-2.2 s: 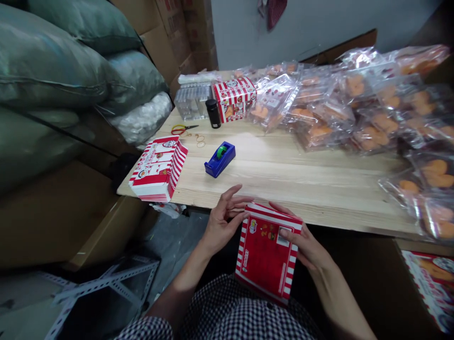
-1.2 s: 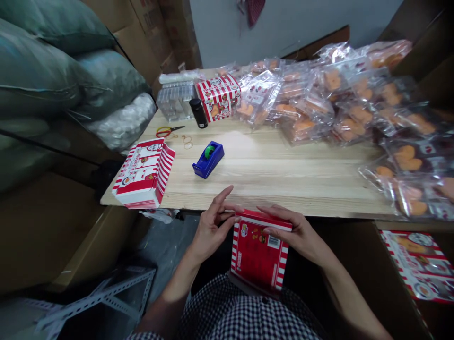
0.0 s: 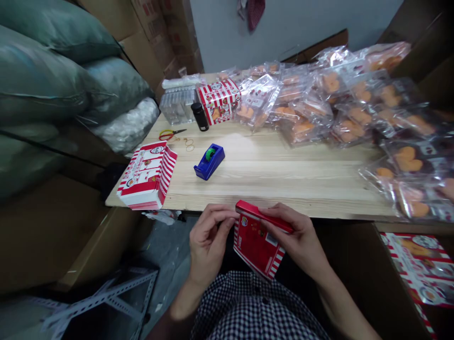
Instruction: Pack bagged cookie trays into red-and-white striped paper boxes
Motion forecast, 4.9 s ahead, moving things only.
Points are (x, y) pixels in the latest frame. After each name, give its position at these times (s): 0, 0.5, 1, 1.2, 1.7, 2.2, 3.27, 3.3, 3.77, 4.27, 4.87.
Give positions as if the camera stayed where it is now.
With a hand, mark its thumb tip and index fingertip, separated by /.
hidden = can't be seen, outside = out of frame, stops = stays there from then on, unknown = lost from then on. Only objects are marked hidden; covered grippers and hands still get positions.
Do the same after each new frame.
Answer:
red-and-white striped paper box: (260, 240) (248, 236) (244, 232) (242, 232) (254, 233) (252, 238) (247, 189) (247, 189) (245, 189) (246, 186) (240, 191)
bagged cookie tray: hidden hidden hidden hidden hidden hidden (449, 188) outside outside (335, 198) (172, 226)
left hand: (233, 219)/(240, 217) (238, 225)/(219, 198) (238, 218)/(219, 198) (238, 217)/(221, 198) (240, 213)/(225, 197) (245, 205)/(246, 195) (247, 187)/(246, 178) (246, 188)/(246, 178) (238, 193)/(239, 183) (249, 201)/(238, 171) (165, 237)/(162, 227)
right hand: (265, 223)/(258, 214) (249, 229)/(243, 223) (247, 227)/(240, 215) (248, 226)/(236, 215) (258, 218)/(254, 206) (266, 196)/(264, 191) (432, 196)/outside (432, 196)/outside outside unknown

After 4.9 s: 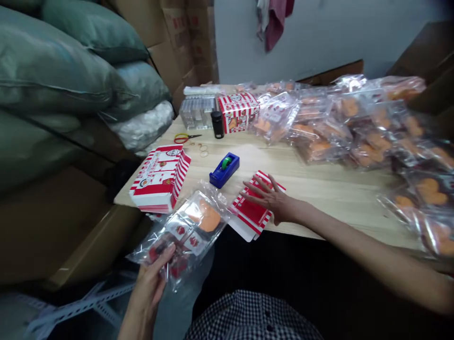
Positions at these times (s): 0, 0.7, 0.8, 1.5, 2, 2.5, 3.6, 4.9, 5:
red-and-white striped paper box: (255, 204) (268, 209) (268, 209) (269, 210) (269, 211) (272, 209) (273, 273) stops
bagged cookie tray: (186, 234) (216, 240) (218, 237) (237, 219) (252, 211) (267, 199) (271, 262) stops
left hand: (180, 246)/(175, 234) (207, 245)/(207, 237) (207, 241)/(208, 232) (216, 217)/(211, 209) (241, 208)/(243, 208) (271, 231)/(251, 196) (252, 251)/(258, 255) (254, 257)/(257, 245) (257, 258)/(261, 243)
right hand: (277, 222)/(243, 194) (262, 237)/(245, 195) (263, 238)/(245, 196) (257, 234)/(246, 193) (253, 230)/(248, 190) (258, 229)/(309, 185) (294, 257)/(281, 249) (287, 258)/(279, 248) (286, 258)/(279, 248)

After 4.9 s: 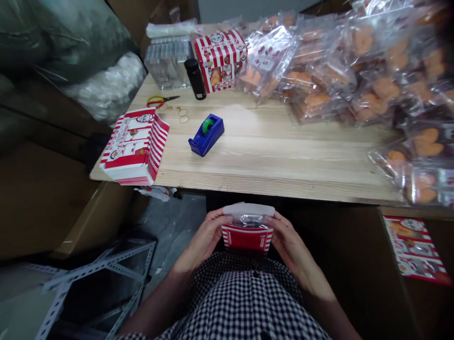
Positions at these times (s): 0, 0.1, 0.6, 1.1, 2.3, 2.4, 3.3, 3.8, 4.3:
left hand: (234, 219)/(239, 209) (237, 220)/(243, 206) (237, 219)/(246, 213) (238, 213)/(246, 211) (244, 209)/(252, 205) (243, 211)/(253, 207) (232, 220)/(248, 211) (238, 229)/(250, 212) (242, 228)/(249, 216)
right hand: (267, 218)/(260, 209) (266, 218)/(261, 210) (269, 212)/(261, 212) (267, 212)/(260, 211) (260, 209)/(254, 208) (260, 211)/(253, 209) (259, 219)/(249, 212) (266, 221)/(256, 212) (267, 227)/(255, 212)

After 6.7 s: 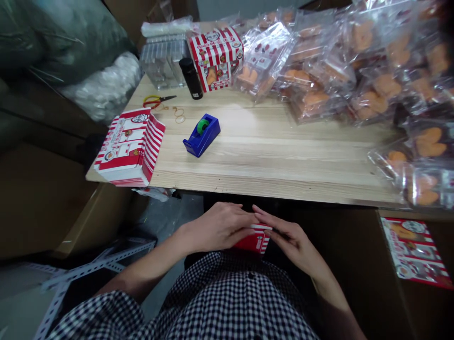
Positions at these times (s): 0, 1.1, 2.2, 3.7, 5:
red-and-white striped paper box: (253, 240) (244, 236) (239, 237) (254, 232) (255, 225)
left hand: (253, 233)/(262, 228) (233, 221)/(241, 216) (227, 228)/(238, 215) (196, 140)/(191, 144) (207, 174)/(211, 175)
right hand: (267, 231)/(257, 214) (265, 232)/(253, 220) (258, 231)/(244, 217) (268, 221)/(264, 212) (273, 219)/(271, 208)

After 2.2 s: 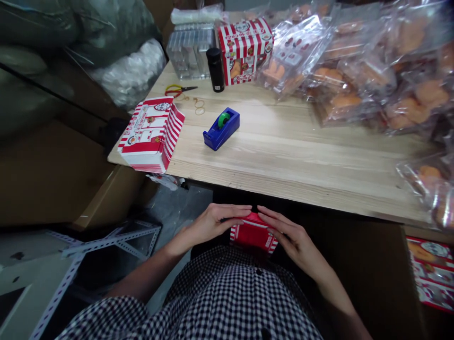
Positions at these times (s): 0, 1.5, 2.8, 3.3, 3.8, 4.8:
red-and-white striped paper box: (253, 233) (269, 230) (271, 224) (272, 221) (275, 220) (288, 236)
left hand: (240, 223)/(254, 212) (217, 132)/(210, 136) (229, 168)/(232, 169) (269, 207)/(251, 183) (271, 206)/(256, 185) (285, 281)/(321, 291)
right hand: (273, 230)/(259, 215) (285, 221)/(280, 212) (291, 220)/(289, 208) (278, 220)/(279, 207) (284, 217)/(279, 204) (354, 247)/(322, 216)

